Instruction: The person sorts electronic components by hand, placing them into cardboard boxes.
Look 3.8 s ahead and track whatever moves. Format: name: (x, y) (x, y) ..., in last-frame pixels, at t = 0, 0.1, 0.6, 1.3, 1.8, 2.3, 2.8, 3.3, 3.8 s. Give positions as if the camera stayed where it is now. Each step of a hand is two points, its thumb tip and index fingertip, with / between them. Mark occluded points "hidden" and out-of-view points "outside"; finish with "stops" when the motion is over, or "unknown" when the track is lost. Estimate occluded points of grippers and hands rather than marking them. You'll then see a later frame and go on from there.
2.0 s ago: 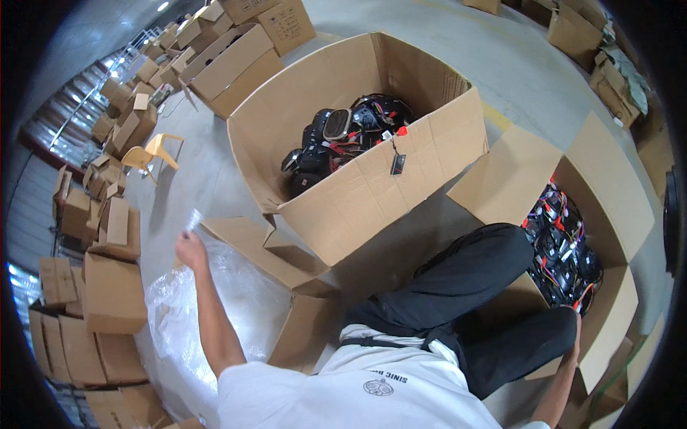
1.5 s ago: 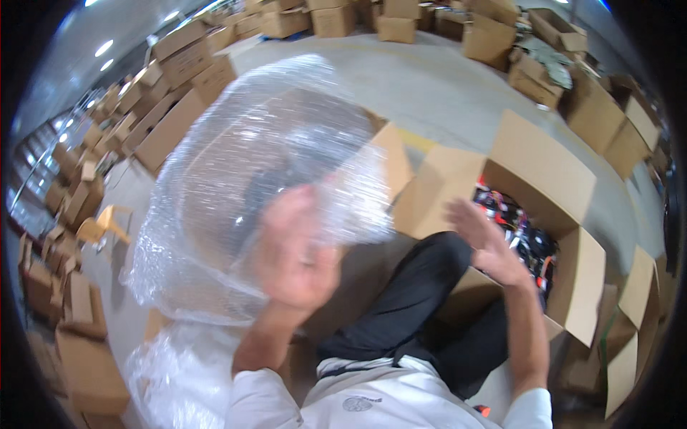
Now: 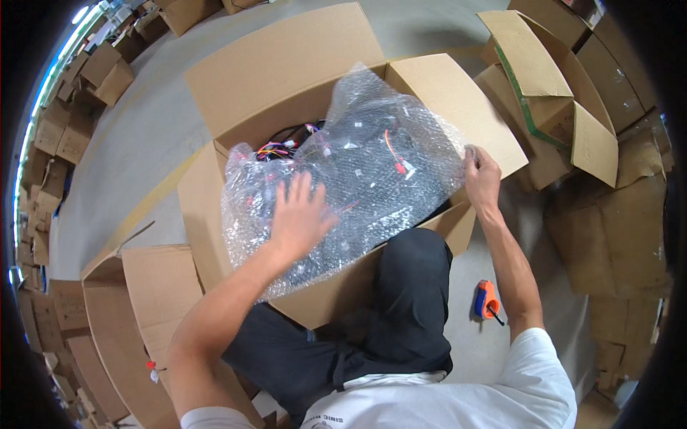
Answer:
clear bubble wrap sheet: (349, 182) (349, 181) (351, 188) (328, 194) (332, 182) (312, 190) stops
black oval display unit with wires: (151, 361) (151, 361) (151, 361) (151, 361) (151, 361) (151, 361) (151, 361) (155, 344) (154, 340)
left hand: (327, 221)/(318, 186) (315, 238)/(311, 205) (278, 168)/(265, 154) (277, 165)/(269, 134) (303, 240)/(295, 203) (126, 307)/(110, 290) (166, 359)/(162, 357) (174, 360)/(177, 366) (151, 340)/(158, 344)
right hand: (470, 155)/(469, 150) (471, 162)/(474, 153) (391, 208)/(392, 191) (363, 143)/(369, 123) (380, 192)/(370, 156) (402, 191)/(405, 180) (387, 208)/(393, 203) (384, 208)/(391, 203) (395, 199)/(401, 195)

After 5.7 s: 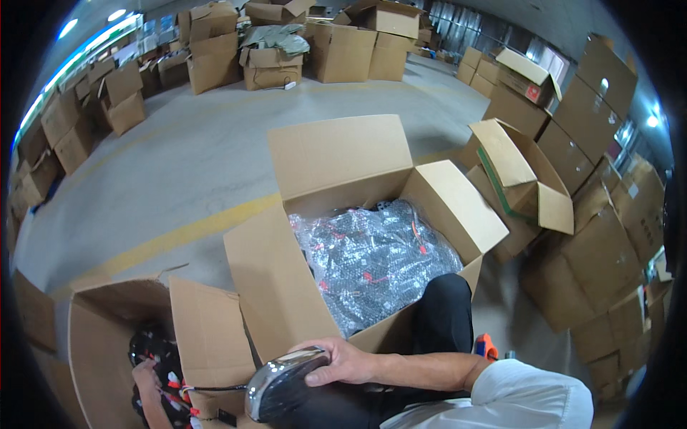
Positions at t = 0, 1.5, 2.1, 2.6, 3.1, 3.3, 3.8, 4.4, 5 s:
black oval display unit with wires: (288, 384) (473, 78) (354, 350) (412, 305) (387, 420) (410, 409) (401, 323) hidden hidden
black oval display unit with wires: hidden outside (484, 348) (507, 316) outside (437, 428) (514, 362) (369, 203) (314, 233)
left hand: (152, 360)/(155, 363) (104, 424)/(115, 427) outside (444, 368)/(377, 340) (308, 410)/(328, 380) (342, 422)/(343, 388) (456, 417)/(354, 349) (288, 214)/(289, 202) (132, 379)/(134, 369)
right hand: (309, 380)/(284, 358) (513, 85)/(488, 68) (373, 313)/(351, 318) (423, 319)/(428, 283) (429, 403)/(430, 426) (423, 386)/(413, 405) (489, 363)/(413, 324) (360, 201)/(352, 211) (323, 223)/(318, 236)

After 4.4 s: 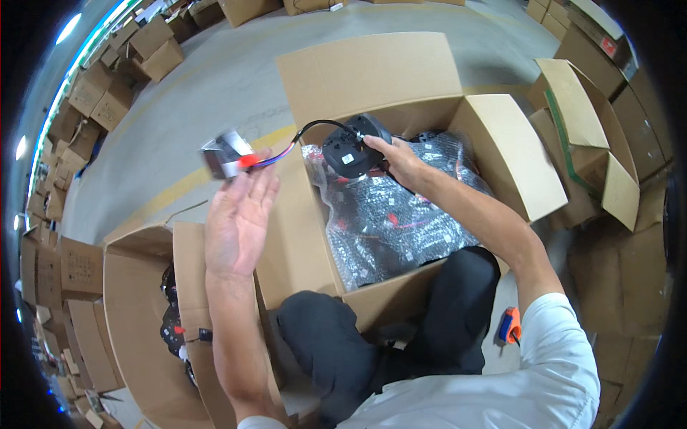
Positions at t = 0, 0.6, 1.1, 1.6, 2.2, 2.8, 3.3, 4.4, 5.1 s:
black oval display unit with wires: (354, 147) (322, 169) (336, 170) stops
black oval display unit with wires: hidden hidden (186, 274) (181, 290) (107, 417) (151, 404) hidden outside outside
black oval display unit with wires: hidden hidden hidden hidden (145, 425) (166, 422) outside (310, 425) outside
left hand: (224, 182)/(237, 160) (132, 331)/(136, 321) (204, 321)/(185, 300) (198, 313)/(198, 311) unknown
right hand: (364, 137)/(360, 147) (337, 156)/(334, 170) (366, 176)/(378, 185) (377, 222)/(380, 214) (392, 229)/(391, 217) (378, 241)/(380, 229) (360, 254)/(359, 237) (258, 402)/(254, 394) outside

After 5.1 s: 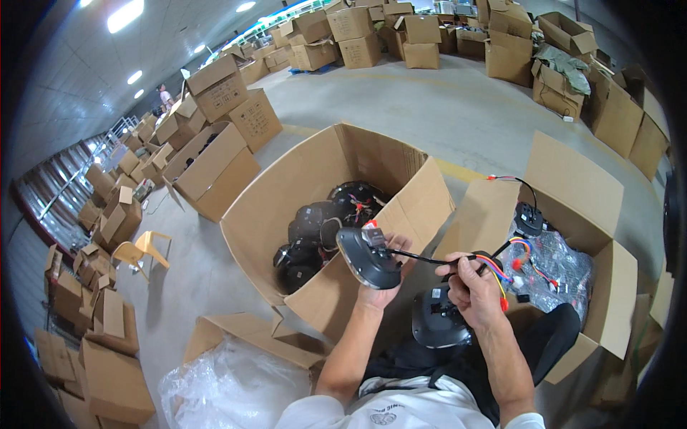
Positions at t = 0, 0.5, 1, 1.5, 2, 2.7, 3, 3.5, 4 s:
black oval display unit with wires: (368, 257) (198, 255) (471, 260) (487, 276) (464, 232) (522, 290) (535, 203) (556, 191) (570, 195)
black oval display unit with wires: (442, 319) (467, 324) (551, 274) (524, 267) (491, 244) (492, 271) (482, 204) (544, 227) (565, 220)
left hand: (377, 251)/(389, 234) (178, 266)/(179, 245) (429, 247)/(424, 229) (459, 259)/(477, 249) (480, 251)/(463, 238) (474, 278)/(475, 253) (454, 228)/(472, 206) (533, 269)/(521, 240) (535, 253)/(516, 206)
right hand: (466, 258)/(449, 259) (477, 272)/(467, 271) (602, 204)/(575, 204) (595, 222)/(565, 218) (510, 255)/(515, 233) (508, 242)/(497, 218) (530, 257)/(499, 222) (547, 265)/(563, 203) (571, 247)/(589, 196)

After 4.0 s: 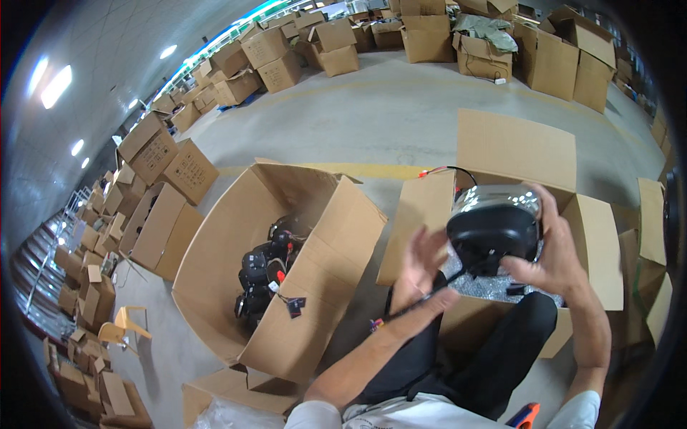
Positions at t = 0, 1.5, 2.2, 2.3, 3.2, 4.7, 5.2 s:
black oval display unit with wires: (494, 234) (507, 214) stops
black oval display unit with wires: hidden hidden (270, 270) (270, 270) (264, 275) (446, 300) (475, 246)
black oval display unit with wires: hidden hidden hidden hidden hidden (413, 275) (389, 322)
left hand: (452, 292)/(427, 228) (442, 200)/(443, 204) (235, 261)/(237, 263) (247, 278)/(247, 277) (287, 278)/(287, 289) (404, 298)/(409, 274) (366, 321)/(380, 302)
right hand: (509, 263)/(527, 186) (515, 209)/(505, 221) (518, 235)/(519, 250) (517, 241)/(516, 254) (520, 265)/(521, 272) (468, 294)/(462, 275) (507, 249)/(501, 233)

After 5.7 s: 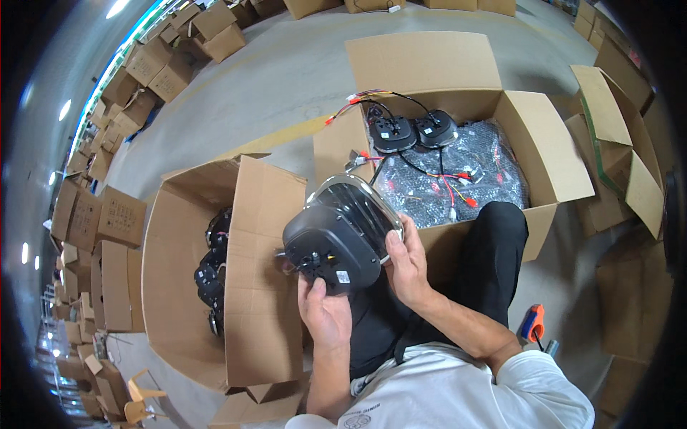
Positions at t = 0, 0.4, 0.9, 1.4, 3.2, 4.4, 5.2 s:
black oval display unit with wires: (360, 212) (360, 233) (410, 165) hidden hidden hidden hidden
black oval display unit with wires: (331, 252) (328, 249) (387, 209) (487, 106) (468, 129) stops
bunch of black wired display units: hidden hidden hidden hidden (178, 291) (171, 300) (120, 274)
left hand: (323, 282)/(312, 249) (319, 276)/(308, 248) (388, 239)/(329, 172) (403, 93)/(407, 83) (192, 261)/(193, 262) (143, 297)/(150, 302) (51, 276)/(65, 276)
right hand: (384, 234)/(382, 214) (385, 264)/(380, 237) (431, 233)/(432, 160) (497, 107)/(502, 107) (485, 188)/(491, 179) (487, 187)/(491, 186) (440, 163)/(438, 157)

